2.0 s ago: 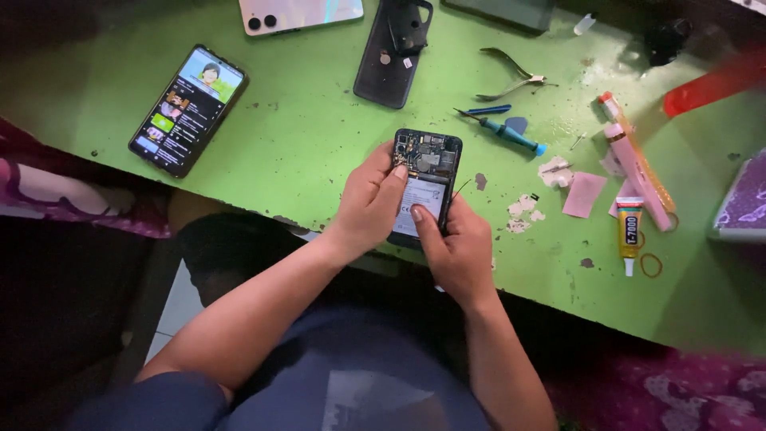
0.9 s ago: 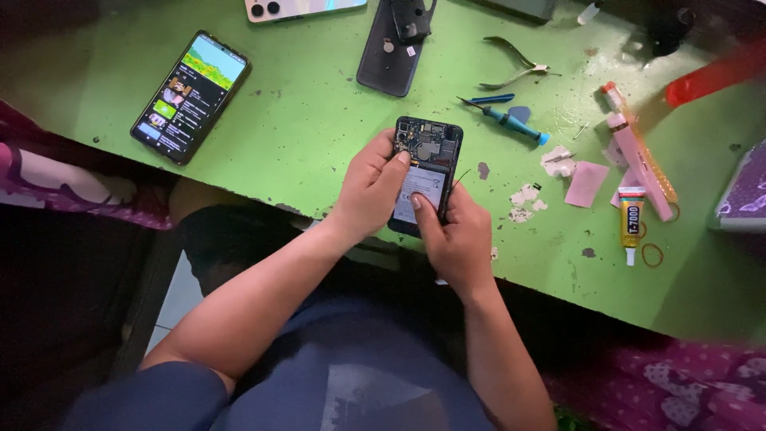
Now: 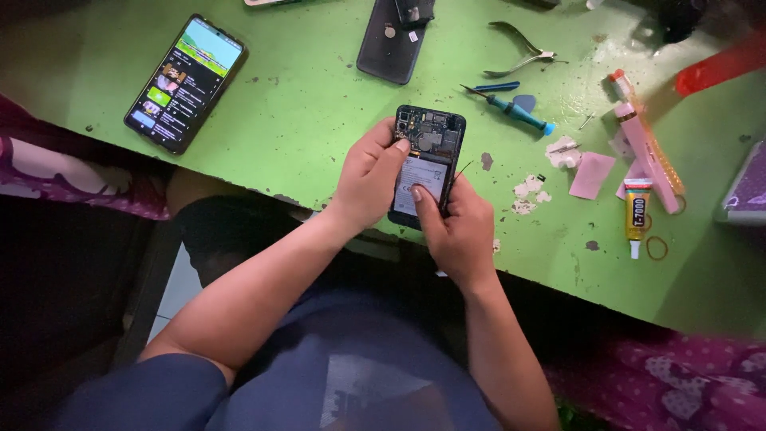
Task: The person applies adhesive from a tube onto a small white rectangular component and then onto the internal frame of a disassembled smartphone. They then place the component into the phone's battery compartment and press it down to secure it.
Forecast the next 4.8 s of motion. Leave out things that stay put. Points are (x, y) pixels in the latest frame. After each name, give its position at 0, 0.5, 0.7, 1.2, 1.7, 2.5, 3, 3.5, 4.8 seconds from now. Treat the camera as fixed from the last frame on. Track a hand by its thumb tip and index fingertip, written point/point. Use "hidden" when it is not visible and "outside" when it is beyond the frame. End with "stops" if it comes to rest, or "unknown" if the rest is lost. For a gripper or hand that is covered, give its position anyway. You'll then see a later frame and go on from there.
disassembled black smartphone with exposed circuit board and battery: (425, 166) (427, 165) (426, 164) (429, 166) (427, 164) (420, 152) (426, 135) (421, 136) (419, 145)
left hand: (400, 145)/(422, 130) (408, 140)/(421, 113) (407, 138)/(421, 112) (405, 140)/(419, 107) (402, 140)/(416, 112) (405, 145)/(395, 98) (410, 149)/(390, 82) (407, 149)/(387, 81) (401, 153)/(393, 106)
right hand: (419, 189)/(421, 187) (420, 183)/(426, 188) (419, 184)/(425, 190) (423, 184)/(429, 192) (420, 183)/(428, 191) (432, 179)/(465, 137) (438, 154)/(446, 104) (439, 154)/(436, 106) (432, 165)/(429, 123)

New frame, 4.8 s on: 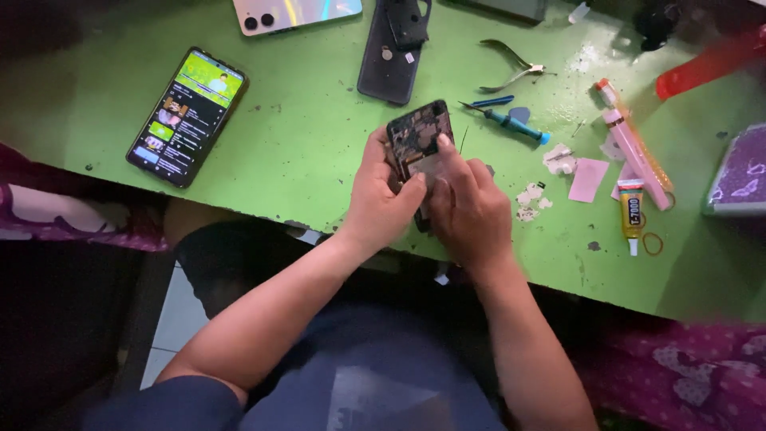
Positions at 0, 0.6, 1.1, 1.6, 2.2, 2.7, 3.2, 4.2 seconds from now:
disassembled black smartphone with exposed circuit board and battery: (429, 164) (429, 168) (419, 155) (420, 165) (431, 168) (420, 171) (408, 174) (403, 176)
left hand: (411, 173)/(401, 128) (445, 151)/(420, 131) (420, 129)/(401, 115) (426, 136)/(406, 126) (438, 140)/(417, 128) (426, 141)/(404, 129) (404, 165)/(387, 122) (394, 167)/(381, 123)
right hand: (442, 182)/(438, 143) (441, 196)/(468, 163) unknown

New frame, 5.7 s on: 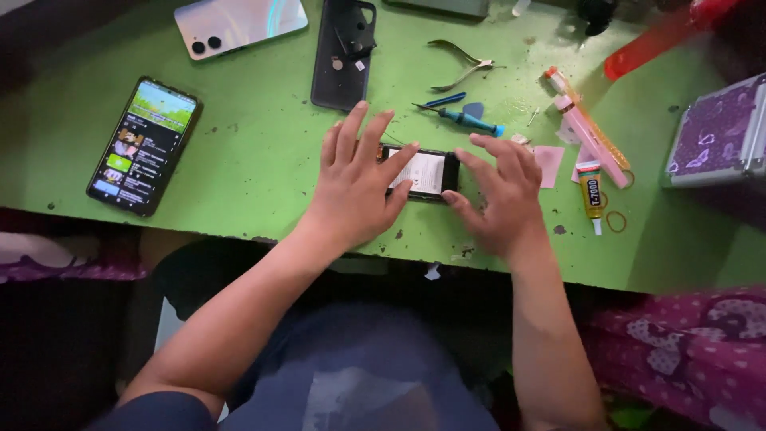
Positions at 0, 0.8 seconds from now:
left hand: (408, 180)/(411, 149) (408, 174)/(407, 133)

